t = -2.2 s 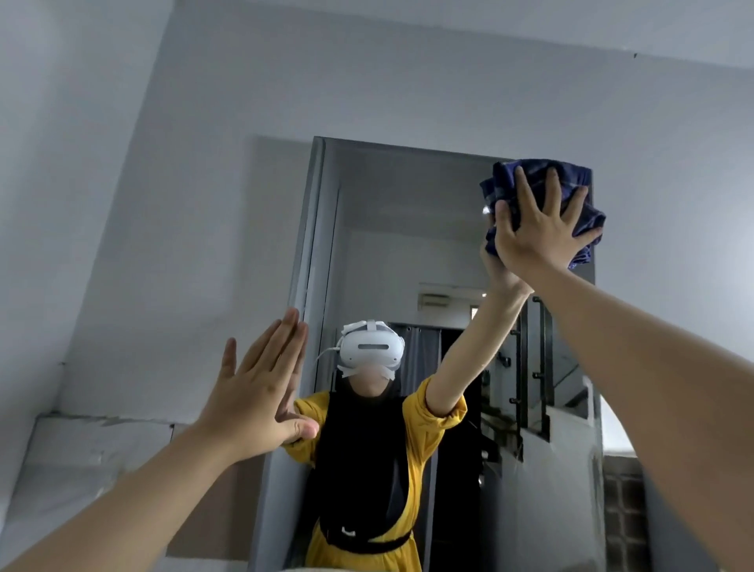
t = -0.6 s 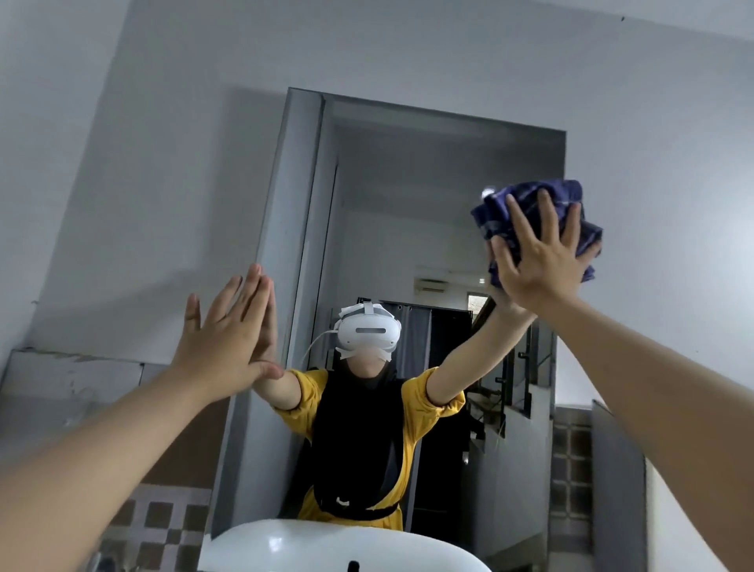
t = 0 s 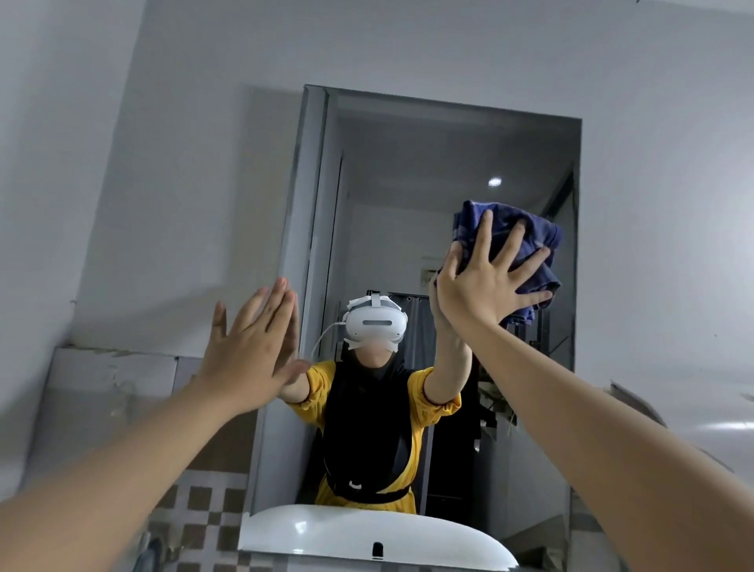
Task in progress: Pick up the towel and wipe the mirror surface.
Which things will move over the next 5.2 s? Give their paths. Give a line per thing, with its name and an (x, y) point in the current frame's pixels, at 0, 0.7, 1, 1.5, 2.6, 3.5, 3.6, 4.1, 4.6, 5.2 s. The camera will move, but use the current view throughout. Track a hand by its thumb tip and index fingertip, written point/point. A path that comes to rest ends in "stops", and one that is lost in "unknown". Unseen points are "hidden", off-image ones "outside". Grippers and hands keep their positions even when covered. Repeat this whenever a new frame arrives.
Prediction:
blue plaid towel: (507, 255) (327, 244) (380, 264) (564, 310) (322, 291) (542, 356) (547, 364) (427, 387) (321, 364) (506, 376)
left hand: (320, 356)/(291, 283) (282, 426)/(270, 323) (283, 427)/(272, 321) (287, 434)/(273, 321) (264, 470)/(260, 364) (265, 468)/(258, 364) (263, 470)/(259, 364) (261, 466)/(257, 366) (258, 492)/(255, 408) (257, 491)/(256, 406)
right hand: (458, 246)/(491, 214) (289, 274)/(291, 234) (341, 297)/(343, 254) (521, 310)/(545, 274) (279, 318)/(285, 271) (501, 374)/(516, 331) (506, 379)/(524, 336) (375, 388)/(403, 349) (284, 397)/(281, 356) (469, 401)/(474, 360)

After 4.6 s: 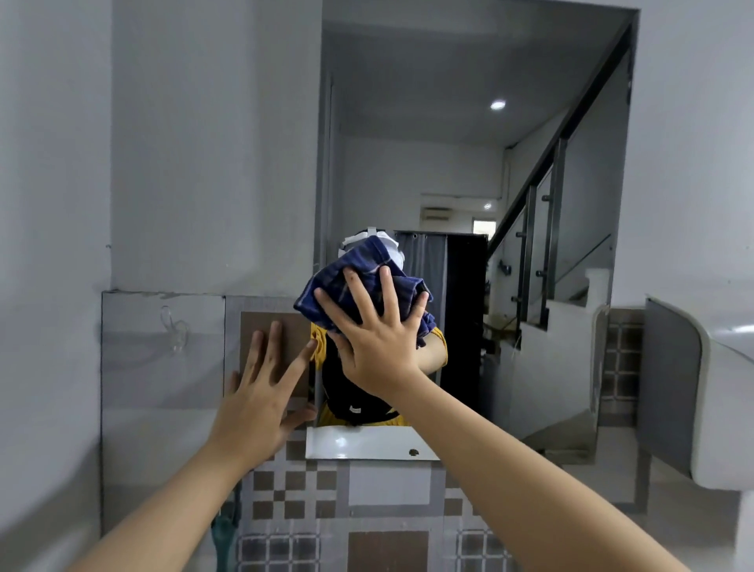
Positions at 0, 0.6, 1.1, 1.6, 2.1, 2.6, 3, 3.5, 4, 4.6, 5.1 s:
blue plaid towel: (366, 295) (547, 296) (548, 351) (417, 338) (393, 363) (546, 346) (546, 395) (390, 380) (532, 397) (389, 423) (206, 452)
left hand: (321, 411)/(308, 339) (318, 411)/(308, 338) (314, 415)/(309, 338) (319, 419)/(304, 355) (322, 434)/(306, 365) (323, 433)/(306, 364) (324, 430)/(306, 363) (312, 452)/(306, 364) (313, 455)/(306, 363) (300, 425)/(292, 355) (199, 399)/(213, 392)
right hand: (334, 327)/(326, 290) (509, 322)/(514, 283) (499, 346)/(526, 315) (370, 348)/(387, 309) (373, 402)/(352, 368) (510, 373)/(508, 334) (499, 392)/(524, 361) (358, 407)/(355, 371) (498, 427)/(503, 389) (359, 421)/(383, 392) (227, 414)/(230, 391)

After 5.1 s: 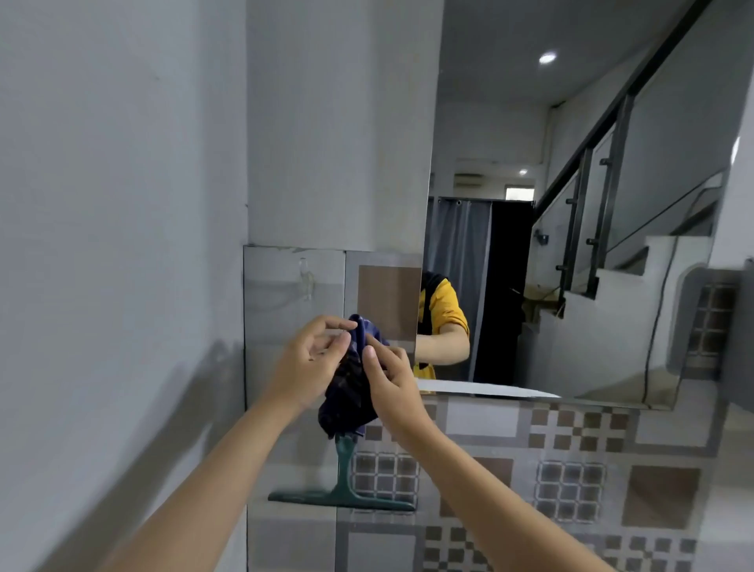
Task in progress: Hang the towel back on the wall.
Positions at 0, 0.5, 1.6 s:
blue plaid towel: (352, 377) (328, 382) (307, 322)
left hand: (350, 334)/(359, 328) (319, 332)/(320, 316) (278, 281)/(297, 271)
right hand: (362, 349)/(357, 332) (349, 327)/(344, 324) (320, 278)/(320, 269)

